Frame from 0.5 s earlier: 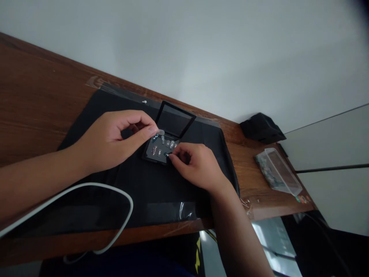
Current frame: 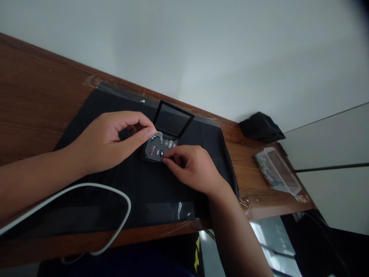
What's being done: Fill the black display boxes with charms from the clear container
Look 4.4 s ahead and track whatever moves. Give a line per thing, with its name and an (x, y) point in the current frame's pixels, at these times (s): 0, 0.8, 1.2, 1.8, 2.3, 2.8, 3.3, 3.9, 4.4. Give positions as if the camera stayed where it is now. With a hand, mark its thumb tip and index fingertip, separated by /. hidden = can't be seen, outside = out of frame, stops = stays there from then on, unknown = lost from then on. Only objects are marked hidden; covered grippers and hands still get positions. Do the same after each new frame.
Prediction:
small translucent strip: (159, 135) hidden hidden hidden hidden (170, 149) (188, 159) (171, 159) (171, 153)
left hand: (153, 129)/(152, 137) (155, 141)/(151, 152) (161, 144)/(154, 155) (163, 144)/(154, 159) (157, 129)/(154, 146) (148, 122)/(143, 137) (150, 122)/(147, 138) (123, 125)/(172, 168) (142, 144)/(171, 159)
right hand: (166, 161)/(164, 162) (154, 160)/(151, 150) (156, 158)/(158, 153) (156, 160)/(154, 151) (167, 153)/(166, 141) (166, 156)/(165, 147) (186, 167)/(175, 150) (168, 168)/(162, 155) (172, 159)/(159, 149)

